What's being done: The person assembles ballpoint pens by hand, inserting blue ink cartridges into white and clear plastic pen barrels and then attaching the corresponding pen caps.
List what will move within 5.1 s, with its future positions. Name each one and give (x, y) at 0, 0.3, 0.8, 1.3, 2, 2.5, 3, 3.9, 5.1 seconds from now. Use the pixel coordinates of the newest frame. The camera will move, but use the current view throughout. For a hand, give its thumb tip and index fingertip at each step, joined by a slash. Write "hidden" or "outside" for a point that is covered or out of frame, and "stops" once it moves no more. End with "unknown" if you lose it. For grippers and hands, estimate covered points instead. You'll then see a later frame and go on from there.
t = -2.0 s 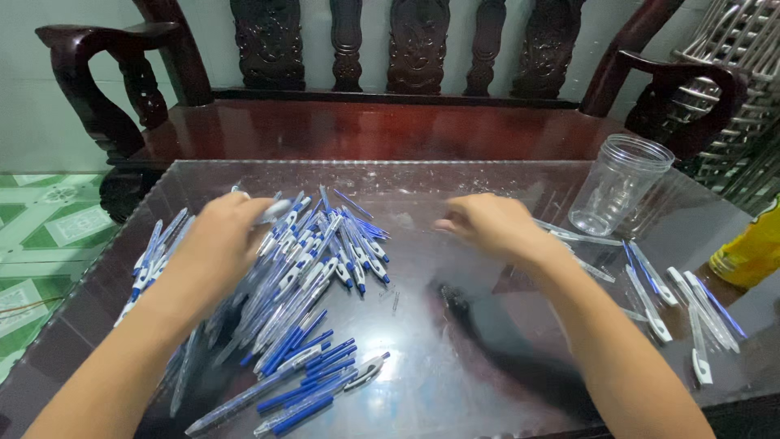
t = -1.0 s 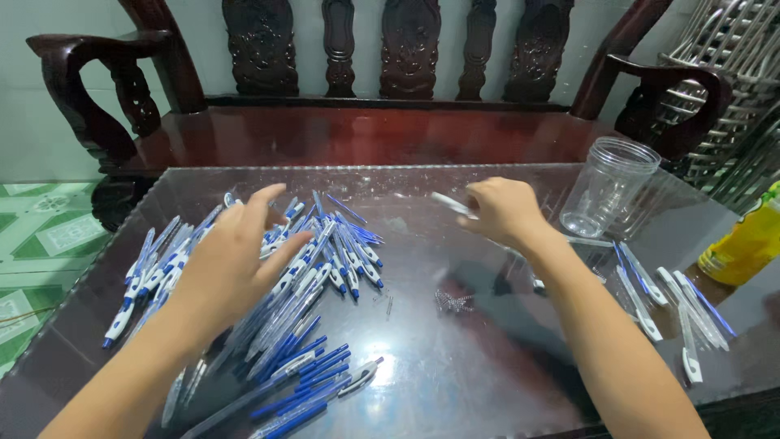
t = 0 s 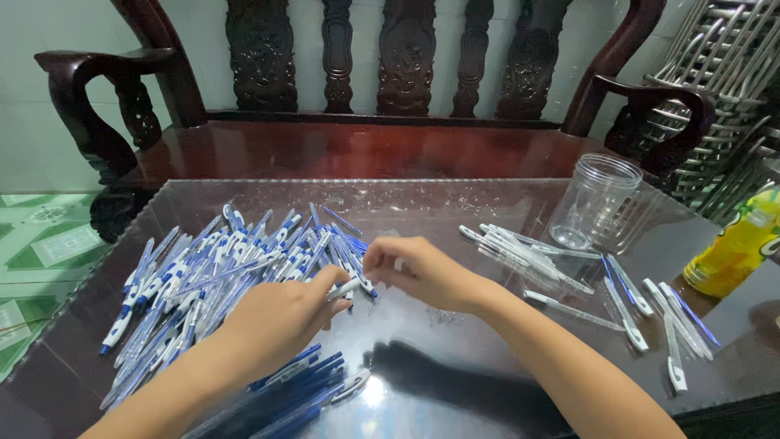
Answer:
white and clear pen barrel: (331, 294) (336, 291) (331, 282) (329, 277) (299, 252) (289, 245) (295, 249) (299, 250) (291, 247)
bunch of blue ink cartridges: (353, 243) (353, 243) (353, 243) (353, 243) (353, 243) (340, 230) (336, 231) (326, 231) (339, 231)
left hand: (345, 309)/(341, 287) (348, 303)/(345, 285) (341, 294)/(342, 280) (339, 288)/(341, 269) (313, 261)/(315, 249) (301, 251)/(310, 248) (306, 257)/(310, 244) (309, 259)/(313, 246) (300, 254)/(305, 242)
right hand: (370, 273)/(372, 275) (371, 274)/(367, 275) (372, 263)/(364, 265) (368, 263)/(359, 230) (338, 229)/(318, 200) (351, 252)/(343, 213) (344, 251)/(326, 213) (339, 253)/(324, 226) (344, 223)/(347, 220)

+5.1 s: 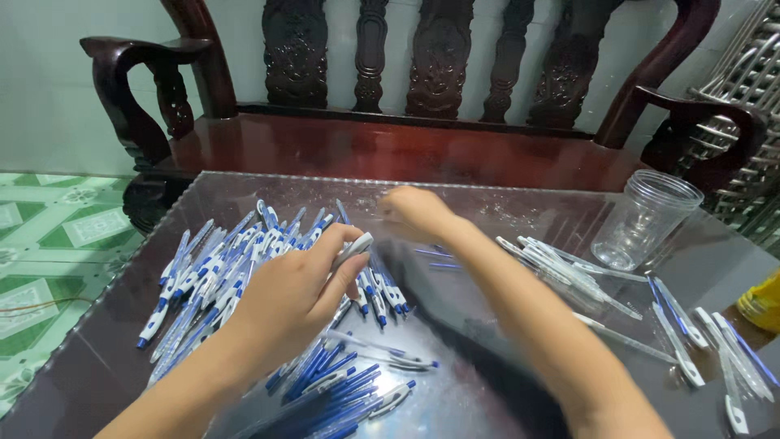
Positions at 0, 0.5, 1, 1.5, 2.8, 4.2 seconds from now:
white and clear pen barrel: (349, 252) (346, 245) (346, 245) (340, 237) (333, 233) (393, 273)
left hand: (360, 261)/(361, 248) (357, 257)/(358, 243) (355, 259)/(357, 244) (348, 251)/(349, 235) (341, 245)/(345, 241) (416, 260)/(416, 294)
right hand: (384, 226)/(387, 223) (350, 234)/(351, 238) (374, 226)/(372, 229) (423, 210)/(422, 214) (373, 224)/(372, 224) (408, 288)/(391, 270)

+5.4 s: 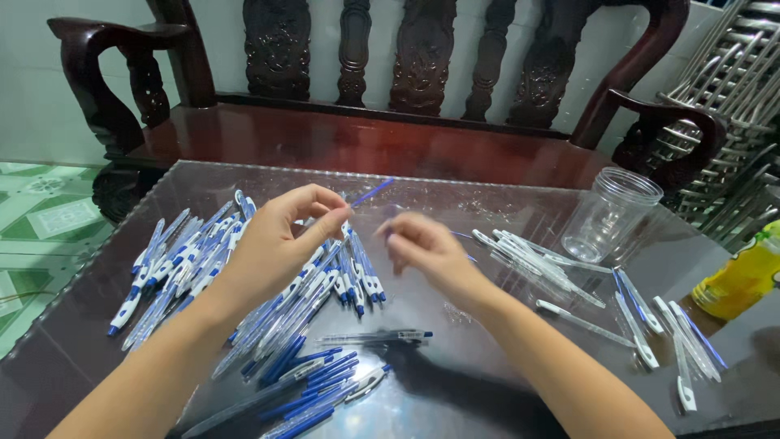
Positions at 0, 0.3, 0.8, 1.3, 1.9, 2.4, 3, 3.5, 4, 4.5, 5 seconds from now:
white and clear pen barrel: (311, 224) (323, 237) (325, 241) (323, 237) (343, 257) (365, 264) (302, 212) hidden hidden hidden hidden
blue ink cartridge: (363, 198) (378, 218) (376, 227) (368, 227) hidden hidden hidden hidden hidden hidden hidden
blue tubular pen cap: (391, 228) (436, 200) (422, 211) (396, 223) (373, 254) hidden hidden hidden hidden hidden hidden
white and clear pen barrel: hidden hidden hidden hidden hidden hidden hidden (500, 243) (470, 220) (342, 226) (359, 278)
left hand: (348, 215)/(353, 217) (360, 235)/(367, 224) (358, 243)/(365, 235) (353, 238)/(359, 233) (361, 272)/(379, 223) (375, 276)/(390, 210) (305, 244)/(335, 214) (253, 250)/(267, 229) (342, 232)/(322, 213) (346, 215)/(363, 248) (359, 282)/(365, 268)
right hand: (390, 240)/(379, 234) (426, 207)/(421, 197) (414, 214)/(401, 208) (411, 223)/(408, 215) (394, 253)/(379, 252) (390, 260)/(392, 260) (425, 222)/(437, 239) (505, 244)/(501, 241) (463, 228)/(473, 217) (405, 292)/(402, 283) (396, 275)/(399, 271)

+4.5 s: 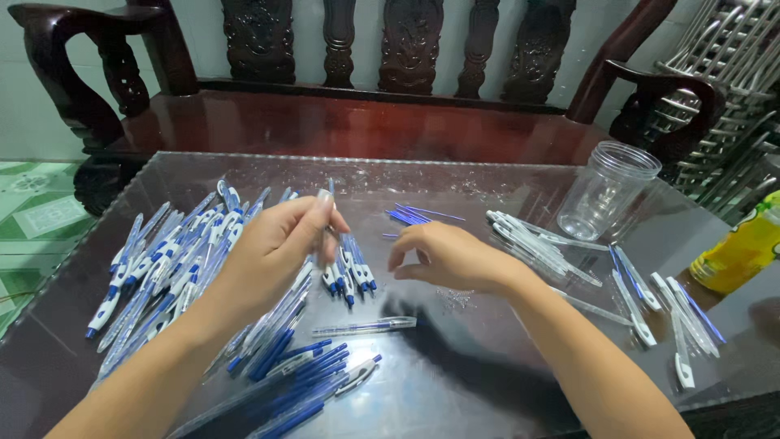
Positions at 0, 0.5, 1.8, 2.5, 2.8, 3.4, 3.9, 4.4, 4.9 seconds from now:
white and clear pen barrel: (322, 213) (346, 267) (345, 257) (345, 252) (349, 247) (318, 221) (315, 229) (308, 232) (316, 247)
blue ink cartridge: hidden hidden hidden (403, 203) (390, 226) (338, 187) (344, 206) (340, 207) (364, 224)
left hand: (325, 201)/(346, 236) (346, 270)/(352, 256) (350, 263)/(352, 252) (347, 259)/(356, 242) (359, 258)/(376, 240) (330, 209)/(348, 195) (343, 219)/(344, 236) (335, 221)/(342, 226) (351, 243)/(358, 243)
right hand: (395, 279)/(392, 269) (386, 262)/(389, 257) (414, 242)/(410, 238) (404, 199)/(406, 190) (368, 240)/(372, 231) (331, 332)/(325, 327) (319, 336)/(324, 336) (395, 209)/(382, 195) (390, 213)/(394, 193)

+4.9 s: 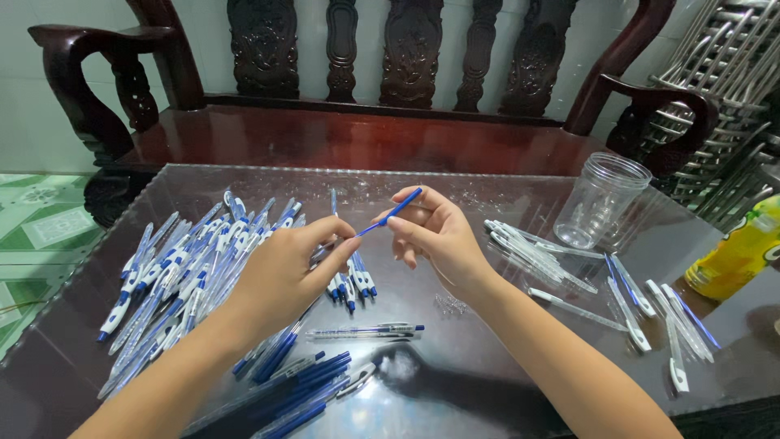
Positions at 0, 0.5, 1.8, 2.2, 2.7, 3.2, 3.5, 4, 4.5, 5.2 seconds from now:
blue tubular pen cap: (401, 206) (380, 224) hidden hidden hidden hidden hidden hidden hidden hidden
white and clear pen barrel: hidden hidden hidden hidden (510, 233) (430, 209) (374, 252) (358, 229) (363, 268) (372, 262)
left hand: (353, 248)/(360, 249) (353, 249)/(359, 249) (341, 267)/(349, 240) (264, 246)/(277, 212) (277, 250)/(275, 229) (335, 235)/(331, 221) (383, 261)/(399, 259) (361, 239)/(363, 246) (365, 273)/(365, 261) (369, 272)/(369, 263)
right hand: (390, 220)/(393, 202) (403, 206)/(381, 210) (367, 243)/(368, 282) (510, 250)/(500, 252) (516, 243)/(513, 240) (439, 226)/(432, 204) (389, 274)/(382, 261) (437, 254)/(436, 252) (436, 303)/(438, 295) (398, 242)/(394, 228)

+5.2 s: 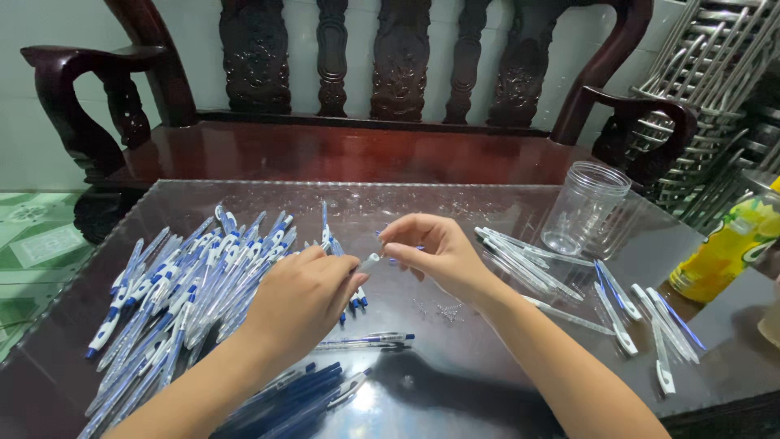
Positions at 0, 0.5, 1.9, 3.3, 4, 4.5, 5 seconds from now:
white and clear pen barrel: (360, 268) (357, 268) (353, 264) (324, 261) (317, 268) (317, 271) (318, 281)
blue ink cartridge: hidden hidden (406, 209) (363, 245) (351, 254) (359, 251) (366, 255)
blue tubular pen cap: hidden hidden hidden hidden hidden (398, 212) (397, 228)
left hand: (357, 278)/(357, 270) (357, 276)/(358, 269) (356, 275)/(362, 254) (348, 253)/(364, 260) (347, 261)/(344, 270) (346, 263)/(354, 256) (350, 268)/(358, 262)
right hand: (384, 249)/(380, 235) (381, 249)/(375, 244) (409, 220)/(400, 202) (359, 277)/(375, 216) (345, 359)/(340, 360) (397, 238)/(379, 222) (386, 245)/(385, 225)

